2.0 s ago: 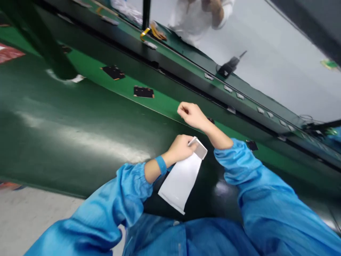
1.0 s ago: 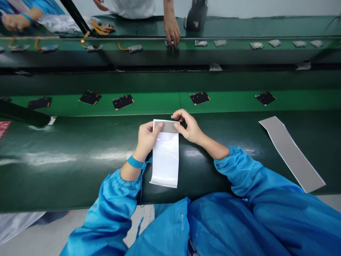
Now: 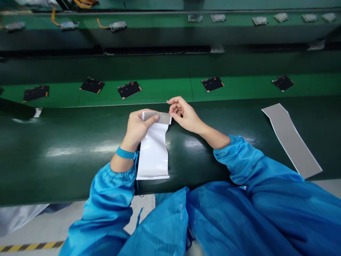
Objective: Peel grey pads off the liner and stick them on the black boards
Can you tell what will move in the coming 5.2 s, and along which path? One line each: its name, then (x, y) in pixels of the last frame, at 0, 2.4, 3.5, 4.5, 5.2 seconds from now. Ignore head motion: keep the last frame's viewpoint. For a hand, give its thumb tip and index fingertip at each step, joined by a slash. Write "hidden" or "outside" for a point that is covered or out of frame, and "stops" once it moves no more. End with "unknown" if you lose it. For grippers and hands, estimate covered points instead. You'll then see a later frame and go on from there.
white liner with grey pads: (155, 147) (171, 171) (168, 173) (169, 171) (166, 171)
left hand: (161, 117)/(157, 115) (183, 140)/(186, 135) (181, 139)/(187, 136) (186, 139)/(183, 136) (182, 140)/(183, 133)
right hand: (170, 114)/(168, 105) (119, 85)/(116, 83) unknown

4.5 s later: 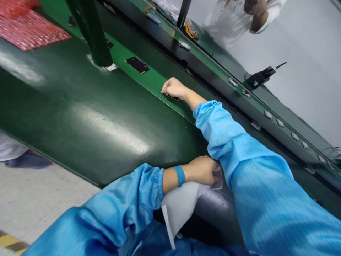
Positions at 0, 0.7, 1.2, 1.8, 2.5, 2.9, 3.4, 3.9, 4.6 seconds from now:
white liner with grey pads: (182, 201) (181, 200) (192, 185) (192, 175) (193, 175) (192, 176) (191, 178) (181, 196) (181, 198)
small grey pad: hidden hidden hidden hidden hidden (218, 147) (221, 137) (171, 95) hidden
left hand: (218, 181)/(215, 176) (215, 179)/(217, 173) (213, 155)/(215, 153) (214, 151)/(207, 147) (213, 150)/(206, 146) (214, 151)/(206, 147) (215, 152)/(209, 150) (213, 166)/(211, 168) (212, 170)/(207, 170)
right hand: (162, 93)/(164, 92) (170, 101)/(171, 98) (212, 130)/(214, 135) (217, 152)/(215, 153) (217, 153)/(218, 155) (218, 151)/(219, 149) (221, 136)/(225, 131) (174, 97)/(178, 89) (178, 100)/(183, 93)

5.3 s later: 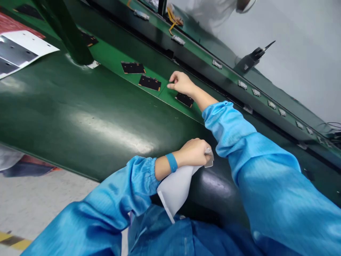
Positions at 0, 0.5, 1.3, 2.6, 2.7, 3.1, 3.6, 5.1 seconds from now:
white liner with grey pads: (177, 186) (177, 187) (176, 186) (183, 164) (183, 164) (183, 164) (181, 169) (179, 172)
small grey pad: hidden hidden hidden hidden hidden (202, 129) (201, 114) hidden
left hand: (206, 157)/(209, 161) (208, 157)/(205, 157) (208, 156)/(203, 158) (202, 135)/(195, 136) (202, 135)/(195, 136) (203, 136)/(196, 136) (203, 139)/(200, 140) (202, 142)/(199, 144)
right hand: (167, 89)/(170, 83) (146, 89)/(148, 89) (158, 96)/(158, 95) (203, 138)/(204, 138) (204, 137)/(206, 138) (202, 135)/(203, 132) (201, 115)/(202, 113) (188, 109)/(183, 106)

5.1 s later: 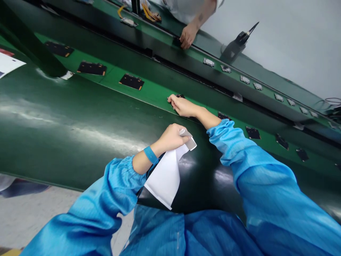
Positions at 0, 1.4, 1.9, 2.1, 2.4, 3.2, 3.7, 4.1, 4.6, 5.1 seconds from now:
white liner with grey pads: (167, 172) (167, 182) (167, 182) (168, 182) (166, 176) (172, 162) (172, 164) (169, 166) (167, 173) (166, 174)
small grey pad: hidden hidden hidden hidden hidden hidden (187, 123) (186, 114) (141, 90) (149, 94)
left hand: (188, 138)/(186, 141) (191, 147)/(183, 146) (190, 147)/(190, 150) (190, 147)/(191, 150) (189, 140)/(190, 142) (188, 131)/(182, 133) (189, 131)/(181, 135) (188, 132)/(182, 137) (186, 133)/(184, 138) (186, 135)/(183, 140)
right hand: (174, 107)/(168, 104) (140, 91)/(142, 90) (146, 95)/(150, 93) (150, 97)/(153, 94) (155, 98)/(162, 93) (189, 130)/(189, 132) (189, 129)/(188, 127) (187, 112)/(189, 105) (151, 98)/(143, 92) (157, 102)/(149, 97)

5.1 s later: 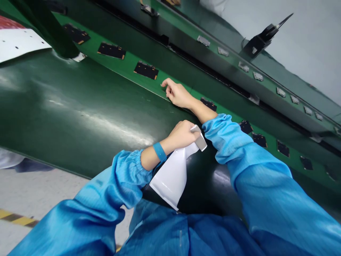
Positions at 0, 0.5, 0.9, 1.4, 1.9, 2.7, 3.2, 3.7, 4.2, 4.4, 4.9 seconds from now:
white liner with grey pads: (173, 172) (172, 173) (172, 175) (170, 178) (170, 176) (182, 155) (182, 152) (181, 154) (180, 155) (179, 160) (175, 167)
small grey pad: hidden hidden hidden hidden hidden hidden hidden (196, 118) (200, 113) (187, 96) (169, 92)
left hand: (197, 134)/(193, 139) (198, 135)/(195, 139) (199, 138)/(195, 142) (201, 139)/(193, 142) (199, 139)/(194, 141) (195, 121)/(189, 126) (196, 120)/(189, 126) (196, 121)/(189, 127) (196, 121)/(189, 127) (197, 125)/(191, 131) (197, 129)/(190, 134)
right hand: (169, 95)/(161, 89) (172, 100)/(171, 90) (160, 82)/(164, 81) (157, 85)/(157, 84) (164, 89)/(163, 87) (196, 118)/(194, 120) (198, 118)/(197, 120) (198, 118)/(199, 116) (200, 113)/(201, 110) (186, 96)/(189, 92) (171, 91)/(169, 85)

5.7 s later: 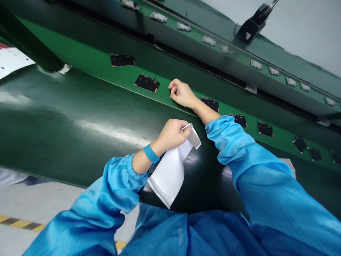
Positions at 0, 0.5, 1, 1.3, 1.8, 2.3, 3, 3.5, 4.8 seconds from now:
white liner with grey pads: (170, 170) (171, 170) (171, 170) (171, 170) (170, 171) (170, 173) (171, 166) (173, 161) (172, 165)
right hand: (173, 97)/(169, 90) (179, 100)/(177, 92) (185, 103)/(182, 96) (187, 101)/(192, 90) (162, 94)/(164, 95) (166, 99)/(171, 98) (179, 102)/(186, 100) (188, 120)/(189, 121) (184, 93)/(179, 90)

